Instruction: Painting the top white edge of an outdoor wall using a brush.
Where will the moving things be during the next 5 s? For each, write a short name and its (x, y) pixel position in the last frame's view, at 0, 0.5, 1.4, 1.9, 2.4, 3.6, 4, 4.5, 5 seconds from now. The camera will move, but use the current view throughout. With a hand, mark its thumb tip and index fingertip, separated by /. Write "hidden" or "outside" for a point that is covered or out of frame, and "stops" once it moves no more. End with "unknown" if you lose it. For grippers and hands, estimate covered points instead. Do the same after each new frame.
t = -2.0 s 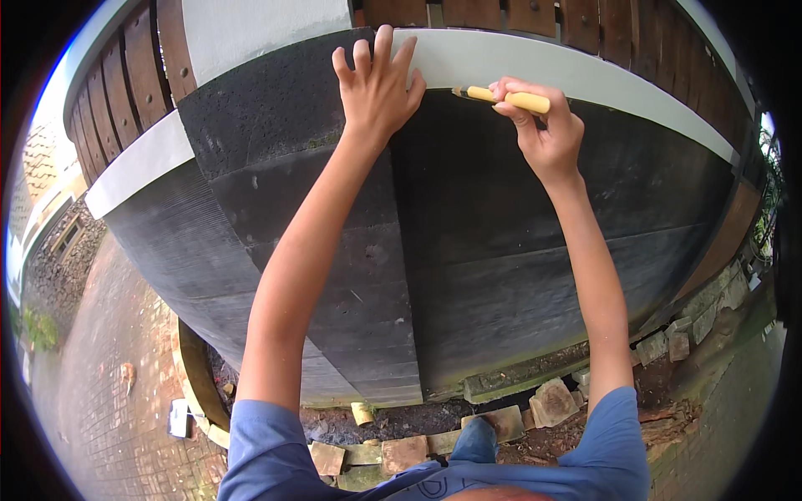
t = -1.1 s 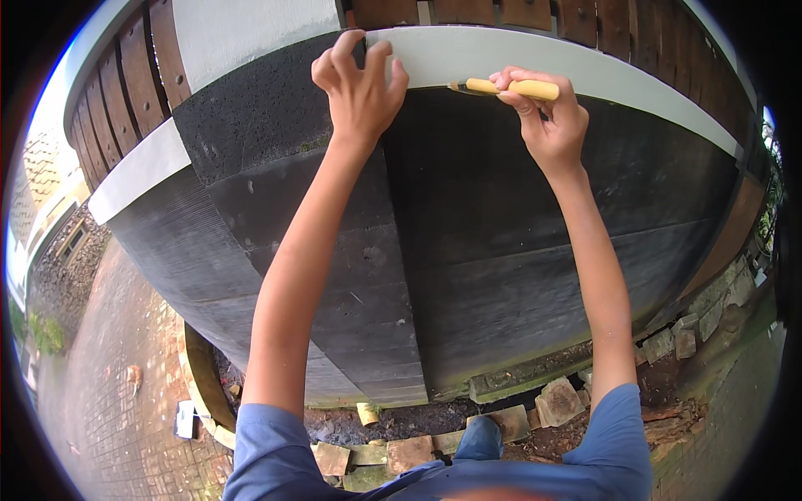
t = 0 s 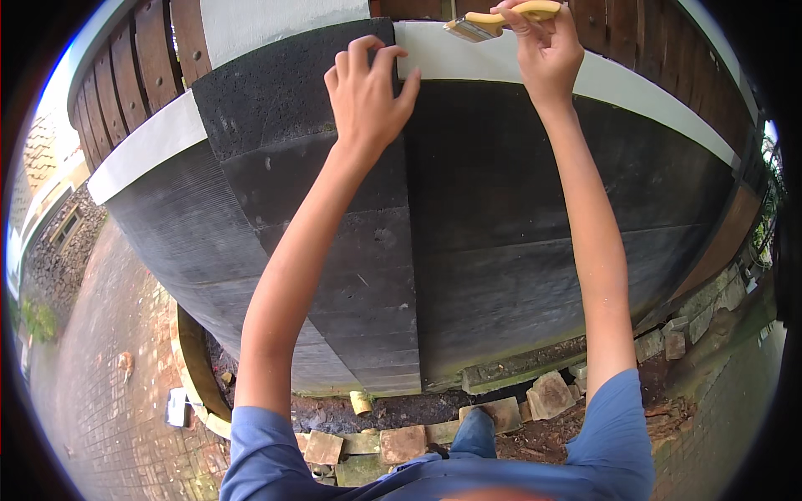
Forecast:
wooden-handled paintbrush: (499, 20) (538, 32) (516, 29) (450, 30) (433, 12) (446, 99) (447, 78) (422, 38) (420, 22)
left hand: (417, 73)/(394, 49) (447, 66)/(412, 28) (404, 54)/(392, 49) (382, 96)/(376, 91) (379, 86)/(373, 79) (389, 98)/(381, 95) (392, 100)/(379, 98) (373, 93)/(363, 96) (368, 96)/(357, 98)
right hand: (507, 9)/(526, 9) (547, 21)/(562, 23) (524, 21)/(540, 21) (457, 21)/(474, 17) outside (448, 110)/(452, 98) (445, 84)/(456, 69) (412, 24)/(422, 12) (412, 2)/outside

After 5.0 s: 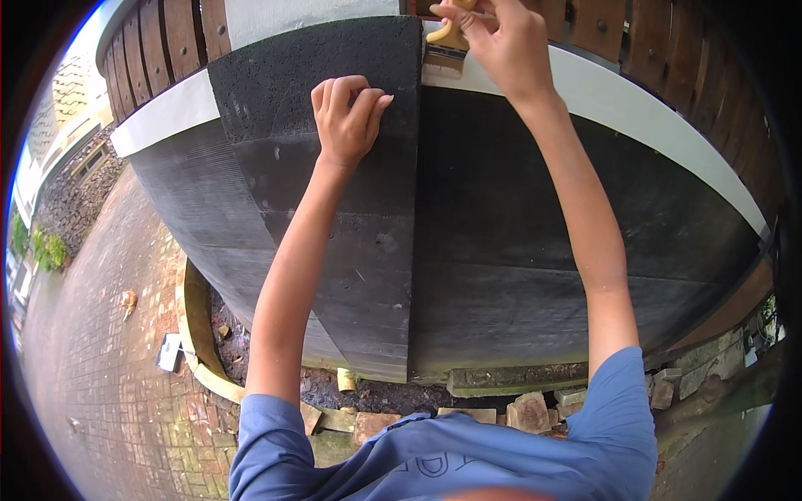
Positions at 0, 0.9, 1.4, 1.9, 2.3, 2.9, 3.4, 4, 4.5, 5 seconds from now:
wooden-handled paintbrush: (454, 25) (470, 3) (439, 100) (444, 136) (455, 148) (470, 55) (468, 113) (453, 124) (457, 134) (464, 140)
left hand: (393, 95)/(381, 95) (391, 39)/(389, 14) (388, 34)/(380, 12) (401, 43)/(387, 13) (395, 41)/(384, 9) (387, 35)/(381, 6) (403, 76)/(394, 31) stops
right hand: (448, 1)/outside outside (420, 132)/(431, 129) (427, 165)/(440, 166) (437, 175)/(454, 167) (444, 68)/(466, 53) (464, 132)/(478, 134) (446, 139)/(461, 148) (446, 154)/(463, 162) (457, 156)/(477, 169)

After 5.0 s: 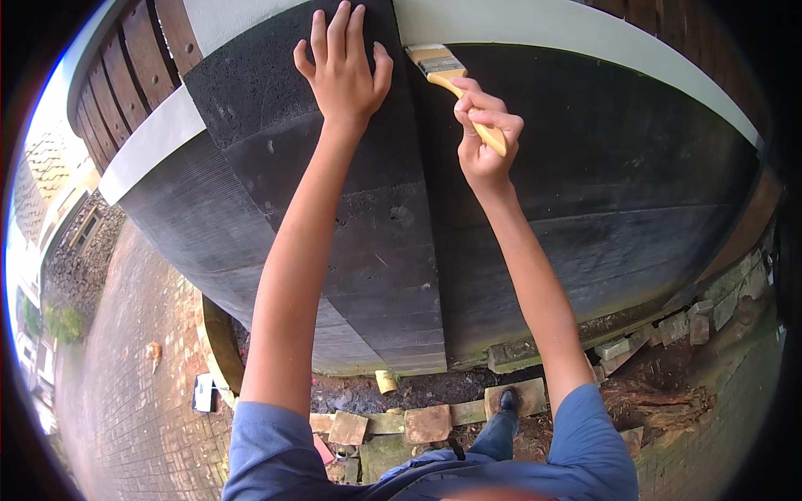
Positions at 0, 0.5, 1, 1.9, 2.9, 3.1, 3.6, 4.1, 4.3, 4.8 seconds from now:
wooden-handled paintbrush: (456, 89) (442, 86) (452, 49) outside outside outside outside outside outside (431, 23)
right hand: (452, 108)/(476, 113) (434, 104)/(454, 104) (451, 53)/(469, 41) outside outside outside outside outside outside (423, 60)/(426, 45)

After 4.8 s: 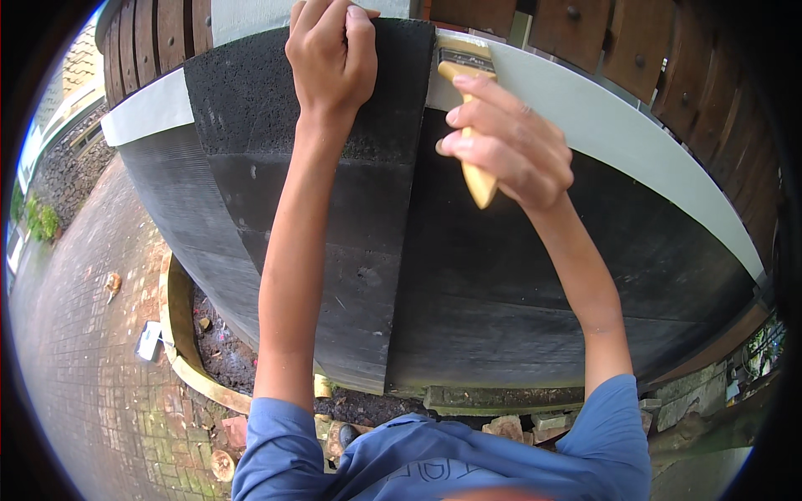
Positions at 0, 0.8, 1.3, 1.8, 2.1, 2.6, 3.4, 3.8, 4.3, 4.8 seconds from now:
wooden-handled paintbrush: (470, 100) (447, 161) (449, 174) (546, 123) (597, 87) (552, 48) (469, 40) (471, 31) (470, 22) (468, 19)
right hand: (443, 143)/(451, 134) (426, 207)/(427, 221) (429, 221)/(433, 233) (582, 143)/(610, 126) (654, 90)/(667, 91) (595, 11)/outside outside outside outside outside

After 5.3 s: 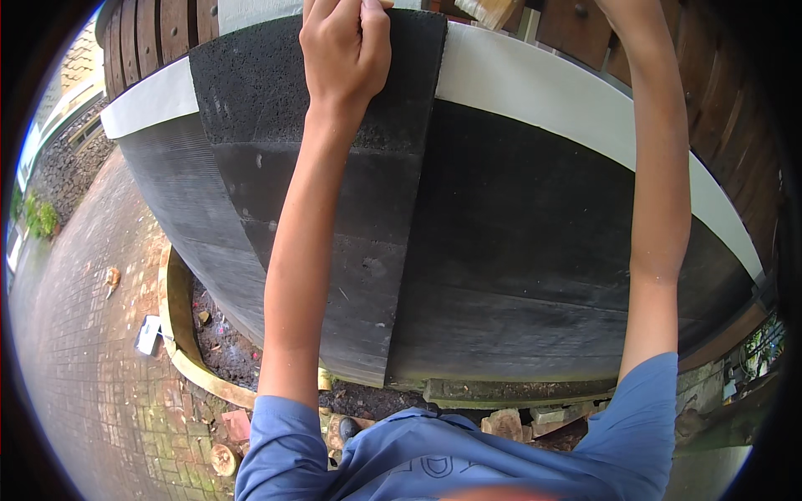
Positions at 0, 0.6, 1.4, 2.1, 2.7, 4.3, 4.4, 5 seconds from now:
wooden-handled paintbrush: (491, 9) (462, 121) (454, 179) (455, 130) (450, 175) (487, 169) (493, 160) (480, 136)

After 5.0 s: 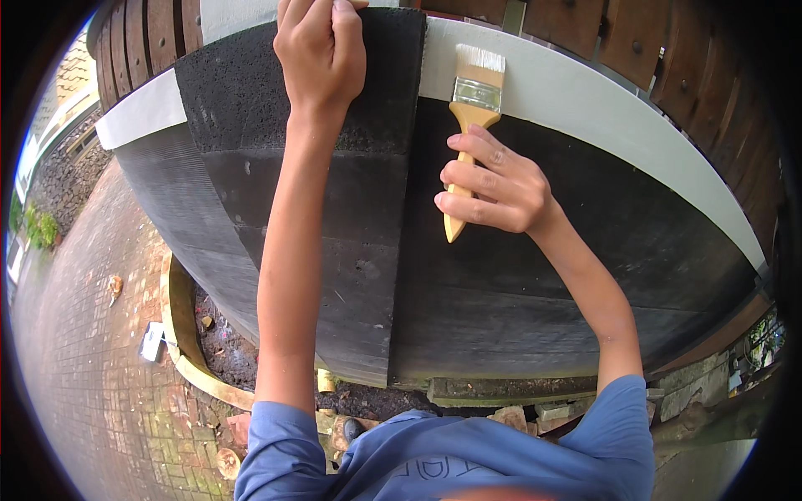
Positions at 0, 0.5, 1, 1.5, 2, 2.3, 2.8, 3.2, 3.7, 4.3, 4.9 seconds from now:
wooden-handled paintbrush: (470, 132) (463, 176) (459, 107) (446, 148) (449, 106) (443, 142) (456, 122) (441, 103) (449, 141) (458, 198) (494, 293)
right hand: (445, 190)/(444, 192) (445, 230)/(444, 236) (432, 169)/(430, 171) (436, 205)/(431, 211) (430, 167)/(421, 169) (431, 200)/(424, 204) (436, 184)/(432, 189) (426, 166)/(419, 167) (449, 201)/(446, 205) (463, 252)/(460, 259) (512, 300)/(502, 254)

